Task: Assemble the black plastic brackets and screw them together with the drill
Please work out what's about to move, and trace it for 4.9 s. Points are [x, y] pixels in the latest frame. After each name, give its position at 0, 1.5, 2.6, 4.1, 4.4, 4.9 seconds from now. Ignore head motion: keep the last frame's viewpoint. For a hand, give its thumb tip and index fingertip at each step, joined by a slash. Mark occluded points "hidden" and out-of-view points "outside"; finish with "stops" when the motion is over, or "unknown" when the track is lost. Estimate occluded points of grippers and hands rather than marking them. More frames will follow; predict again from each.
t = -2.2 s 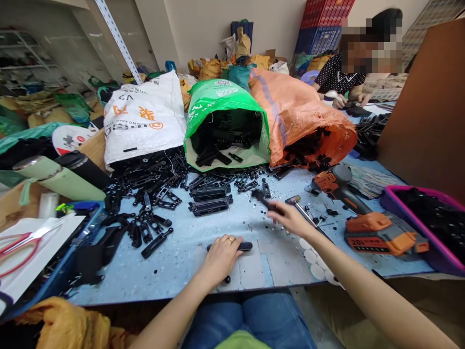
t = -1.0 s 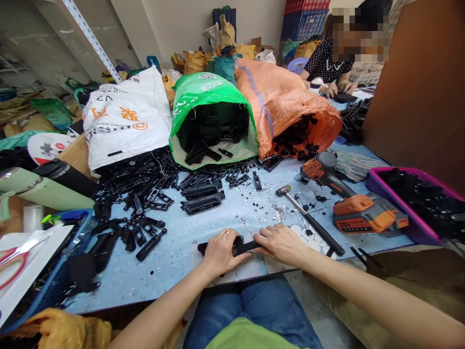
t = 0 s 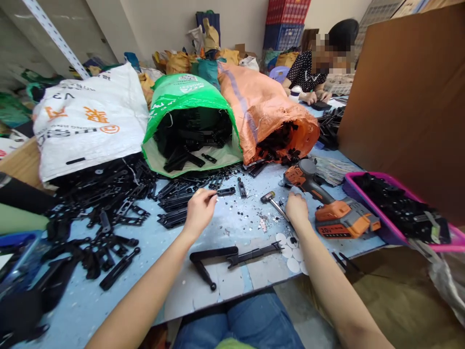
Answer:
black plastic bracket base with hinged link: [214, 255] [214, 257] [199, 327] [179, 230] stops
black forked bracket arm: [254, 255] [237, 258] [206, 328] hidden hidden hidden
left hand: [216, 197]/[219, 194] [222, 272]/[221, 249] [173, 305]/[182, 315] [180, 224]/[176, 209] [123, 202]/[122, 201] [154, 237]/[165, 234]
right hand: [290, 200]/[290, 197] [239, 264]/[230, 249] [207, 300]/[218, 302] [205, 166]/[207, 162] [203, 160]/[204, 157] [203, 171]/[207, 167]

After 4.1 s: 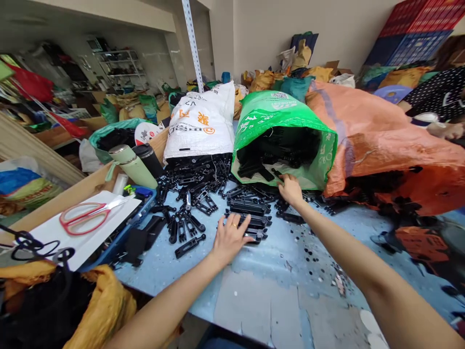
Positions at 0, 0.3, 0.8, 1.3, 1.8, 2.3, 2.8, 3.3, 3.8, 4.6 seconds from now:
black plastic bracket base: hidden [267, 173] [270, 179] [275, 301] [265, 277] [271, 291] [259, 274] [264, 282] [258, 283] [257, 289]
black plastic link with round end: hidden hidden [226, 242] [237, 263] [236, 267] [252, 273] [248, 268] [257, 300] [255, 298] hidden
left hand: [247, 231]/[247, 215] [207, 191]/[205, 189] [230, 236]/[235, 236] [246, 267]/[245, 259] [242, 269]/[243, 253] [254, 281]/[256, 258] [250, 274]/[247, 253] [267, 286]/[280, 279] [273, 290]/[281, 279] [290, 340]/[285, 290]
right hand: [279, 182]/[281, 178] [274, 175]/[276, 172] [275, 186]/[278, 183] [281, 307]/[273, 275] [256, 276]/[254, 254] [270, 276]/[261, 250] [266, 264]/[259, 244] [344, 193]/[365, 197] unknown

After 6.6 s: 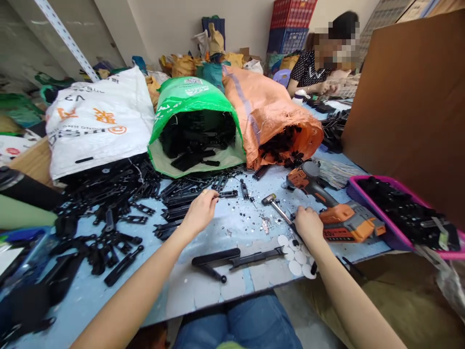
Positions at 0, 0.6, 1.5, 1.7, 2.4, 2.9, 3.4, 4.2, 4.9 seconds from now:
black plastic bracket base: [217, 257] [214, 262] [215, 259] [215, 258] [218, 260] outside [183, 251] [176, 237] [176, 237]
black forked bracket arm: [256, 258] [256, 258] [258, 254] [257, 253] [251, 253] [247, 315] hidden hidden hidden
black plastic bracket base: hidden hidden hidden hidden hidden hidden hidden [195, 161] [211, 256]
left hand: [215, 198]/[219, 197] [181, 261]/[188, 265] [194, 264]/[199, 259] [197, 269]/[202, 257] [237, 271]/[233, 250] outside [191, 255]/[189, 240] [144, 185]/[142, 186] [177, 249]/[181, 235]
right hand: [299, 213]/[300, 213] [238, 250]/[240, 250] [240, 261]/[231, 252] [242, 267]/[234, 250] [246, 270]/[237, 252] outside/[216, 334] [201, 181]/[201, 179] [195, 170]/[195, 159] [205, 265]/[198, 250]

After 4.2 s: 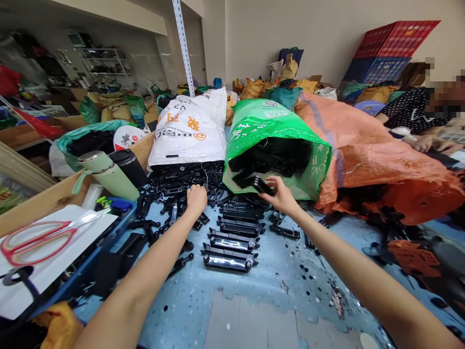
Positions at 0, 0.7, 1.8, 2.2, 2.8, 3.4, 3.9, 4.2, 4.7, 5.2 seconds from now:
black plastic bracket base: [264, 187] [270, 318] [286, 320] [271, 305] [266, 334] [266, 334] [266, 334] [266, 334] [266, 334] [260, 327]
black plastic link with round end: hidden [240, 300] [272, 331] [259, 308] outside [249, 348] outside stops
black forked bracket arm: hidden hidden hidden hidden hidden hidden [326, 309] [319, 317] [326, 305] outside
left hand: [207, 193]/[205, 193] [242, 294]/[245, 274] [275, 331]/[282, 299] [262, 309]/[260, 283] [240, 337]/[234, 301] [244, 338]/[244, 315] [274, 338]/[279, 311] outside/[307, 332] outside/[290, 337] [286, 341]/[288, 319]
right hand: [262, 197]/[264, 184] [269, 335]/[259, 304] outside/[289, 301] [274, 327]/[269, 286] [335, 208]/[342, 202] [348, 203]/[348, 202] [378, 285]/[358, 280] [332, 322]/[333, 270] [329, 316]/[324, 317] outside

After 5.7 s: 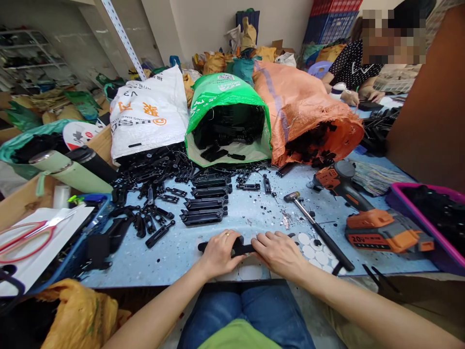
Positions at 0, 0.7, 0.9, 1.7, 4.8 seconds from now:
black plastic bracket base: [220, 245] [249, 236] [249, 236] [240, 238] [193, 244]
black forked bracket arm: [260, 246] [275, 247] [275, 248] [275, 248] hidden
orange and gray cordless drill: [344, 188] [344, 188] [344, 188] [344, 188] [230, 161]
left hand: [246, 255]/[242, 238] [275, 202]/[272, 198] [281, 193]/[278, 191] [224, 233]/[226, 230] [232, 204]/[223, 188]
right hand: [253, 251]/[257, 247] [273, 252]/[273, 248] [287, 229]/[286, 228] [266, 231]/[267, 233] [215, 174]/[217, 169]

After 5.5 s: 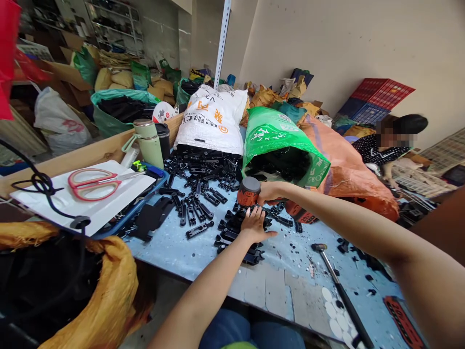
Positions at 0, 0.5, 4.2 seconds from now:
orange and gray cordless drill: [263, 196] [256, 204] [273, 252]
left hand: [277, 232]/[265, 211] [272, 250]/[256, 225] unknown
right hand: [263, 205]/[262, 205] [257, 215]/[254, 213] [262, 264]/[250, 247]

